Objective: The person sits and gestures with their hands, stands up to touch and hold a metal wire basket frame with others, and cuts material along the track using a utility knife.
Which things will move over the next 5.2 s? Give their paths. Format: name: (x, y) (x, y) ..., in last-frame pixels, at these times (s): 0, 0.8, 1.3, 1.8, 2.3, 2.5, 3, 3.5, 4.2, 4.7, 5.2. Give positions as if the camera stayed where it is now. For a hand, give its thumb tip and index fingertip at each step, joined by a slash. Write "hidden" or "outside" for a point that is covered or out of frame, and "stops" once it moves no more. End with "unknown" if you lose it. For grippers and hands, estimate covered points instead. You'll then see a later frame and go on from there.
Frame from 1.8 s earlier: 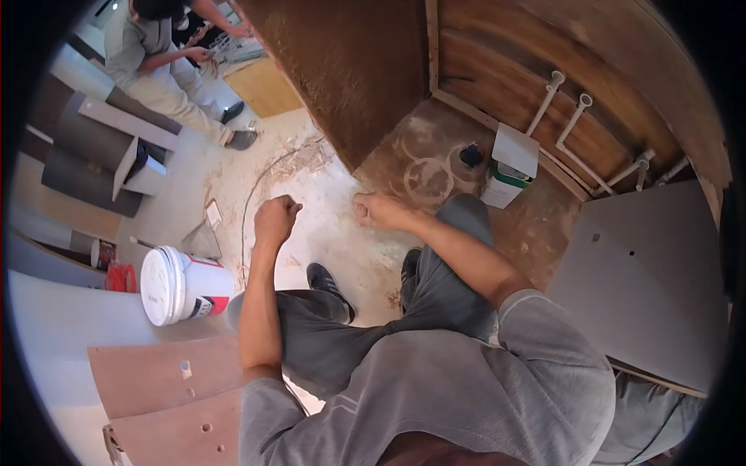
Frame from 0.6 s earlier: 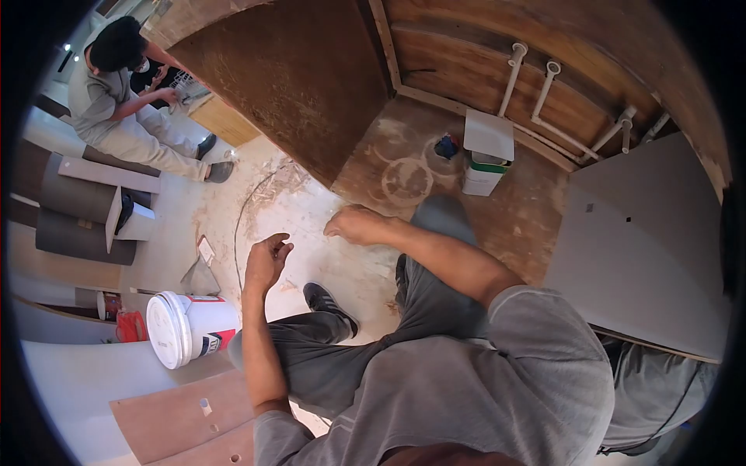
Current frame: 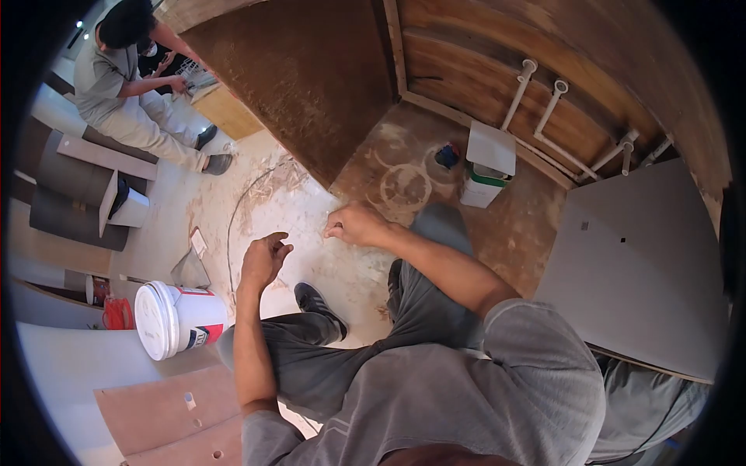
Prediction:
left hand: (290, 248)/(285, 237) (293, 250)/(288, 238) (302, 252)/(299, 241) (301, 230)/(297, 215) (304, 223)/(303, 206) (302, 222)/(302, 210) (304, 197)/(306, 200) (305, 192)/(311, 188) (292, 185)/(305, 195) (299, 190)/(306, 184) (297, 186)/(306, 194)
right hand: (327, 236)/(331, 232) (329, 225)/(327, 222) (325, 225)/(332, 222) (345, 171)/(321, 190) (346, 170)/(303, 213) (344, 173)/(300, 215) (335, 201)/(300, 201) (330, 202)/(299, 195) (303, 225)/(295, 196) (322, 197)/(292, 195) (325, 195)/(292, 202)

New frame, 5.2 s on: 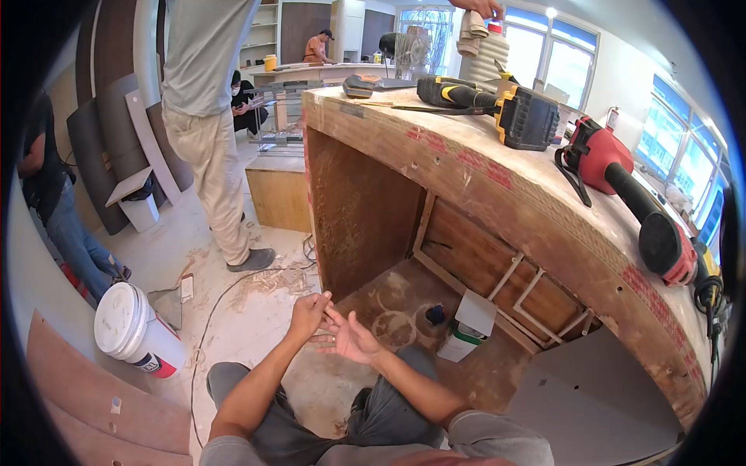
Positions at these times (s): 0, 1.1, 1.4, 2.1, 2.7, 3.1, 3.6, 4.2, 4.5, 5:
left hand: (330, 294)/(332, 303) (322, 309)/(323, 306) (319, 310)/(321, 308) (316, 299)/(313, 301) (324, 311)/(314, 313) (327, 315)/(317, 316) (325, 313)/(319, 313) (324, 312)/(316, 316) (324, 312)/(313, 318) (323, 318)/(316, 318)
right hand: (356, 310)/(322, 304) (359, 304)/(319, 310) (353, 307)/(319, 313) (359, 303)/(324, 305) (339, 317)/(334, 318) (341, 319)/(338, 318) (339, 317)/(333, 317) (341, 317)/(342, 320) (343, 314)/(335, 313) (345, 314)/(345, 317)

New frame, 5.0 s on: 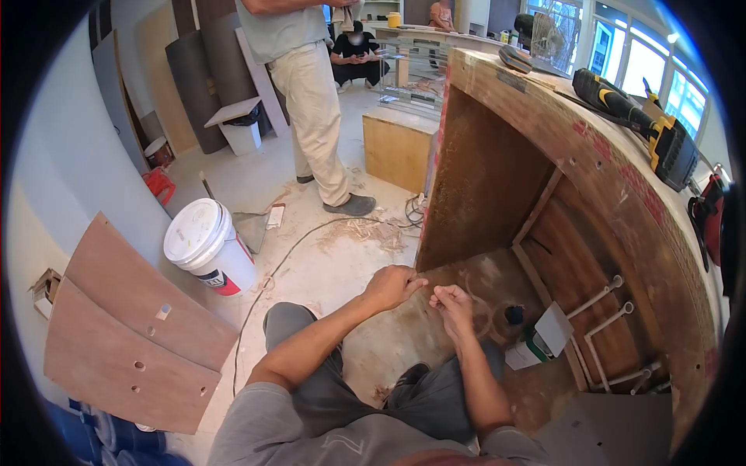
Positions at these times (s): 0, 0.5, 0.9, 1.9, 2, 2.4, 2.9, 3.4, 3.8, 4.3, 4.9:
left hand: (418, 286)/(410, 283) (428, 293)/(435, 283) (426, 284)/(424, 280) (422, 279)/(413, 278) (421, 279)/(412, 278) (420, 276)/(408, 277) (419, 283)/(415, 277) (422, 289)/(420, 286) (424, 289)/(425, 287) (423, 288)/(425, 286) (423, 284)/(417, 283)
right hand: (440, 288)/(438, 291) (452, 282)/(428, 289) (454, 282)/(428, 286) (455, 282)/(432, 273) (455, 282)/(431, 273) (453, 282)/(431, 270) (455, 280)/(434, 269) (457, 280)/(435, 271) (456, 281)/(434, 272) stops

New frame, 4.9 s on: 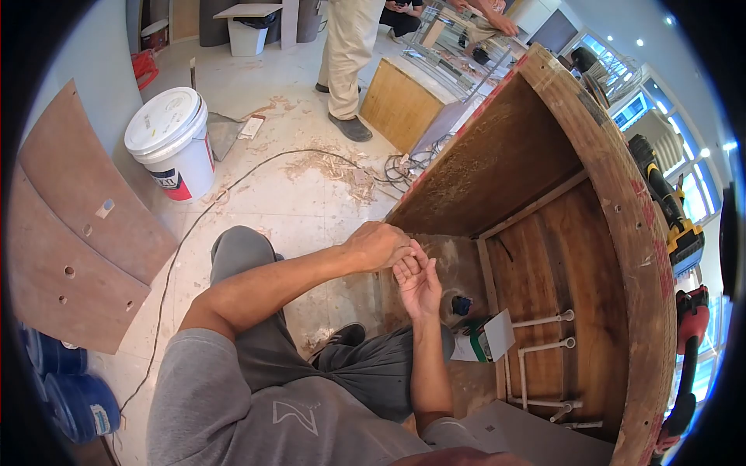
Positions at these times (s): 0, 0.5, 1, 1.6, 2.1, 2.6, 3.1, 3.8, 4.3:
right hand: (435, 258)/(413, 242) (433, 258)/(414, 242) (434, 259)/(417, 242) (422, 259)/(419, 242) (416, 260)/(417, 242) stops

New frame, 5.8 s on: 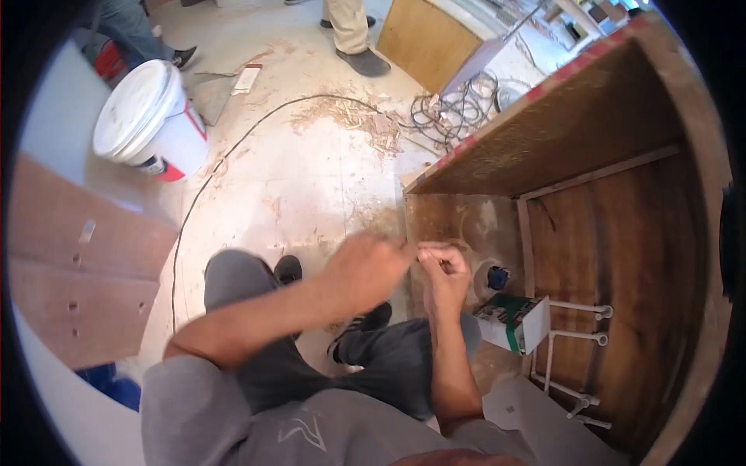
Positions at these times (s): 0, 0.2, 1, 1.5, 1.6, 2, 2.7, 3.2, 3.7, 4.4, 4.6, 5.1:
metal wire basket with slide rails: (501, 9) (501, 9) (501, 9) (501, 9) (501, 9) (484, 5) (482, 4) (483, 3) (483, 5) (481, 2) outside outside
left hand: (392, 270)/(397, 258) (363, 271)/(367, 263) (341, 47)/(337, 58) outside outside outside outside outside outside outside outside outside
right hand: (420, 254)/(425, 251) (410, 226)/(411, 222) unknown

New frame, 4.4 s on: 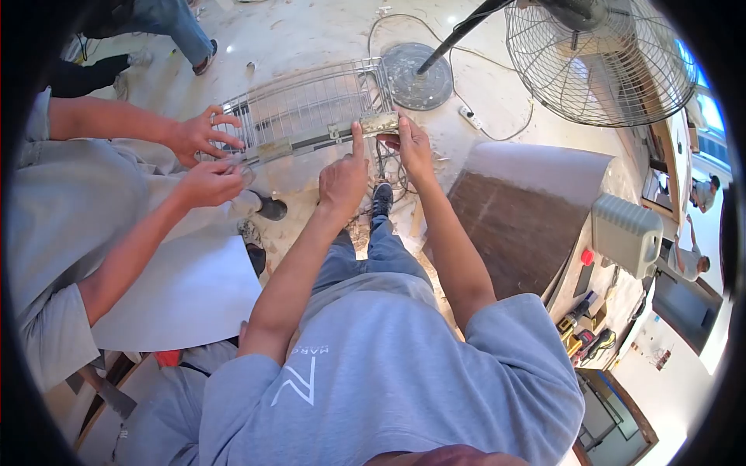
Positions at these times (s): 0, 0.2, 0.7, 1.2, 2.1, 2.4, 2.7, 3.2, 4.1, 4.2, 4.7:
metal wire basket with slide rails: (310, 112) (306, 111) (301, 113) (306, 112) (302, 109) (297, 109) (306, 107) (304, 107) (294, 113) (293, 113) (296, 122)
left hand: (368, 166)/(351, 124) (368, 163)/(352, 124) (360, 136)/(362, 124) (362, 134)/(362, 121) (365, 139)/(364, 124) (366, 139)/(363, 131) (363, 138)/(359, 130) (356, 135)/(354, 130) (360, 138)/(356, 138) (362, 139)/(359, 137) (362, 136)/(361, 128)
right hand: (402, 117)/(392, 111) (396, 125)/(396, 114) (392, 132)/(395, 114) (394, 131)/(396, 115) (392, 131)/(395, 116) (394, 133)/(396, 119) (390, 126)/(388, 120) (384, 124)/(394, 119) (383, 129)/(390, 133) (379, 124)/(388, 122) (382, 124)/(387, 124)

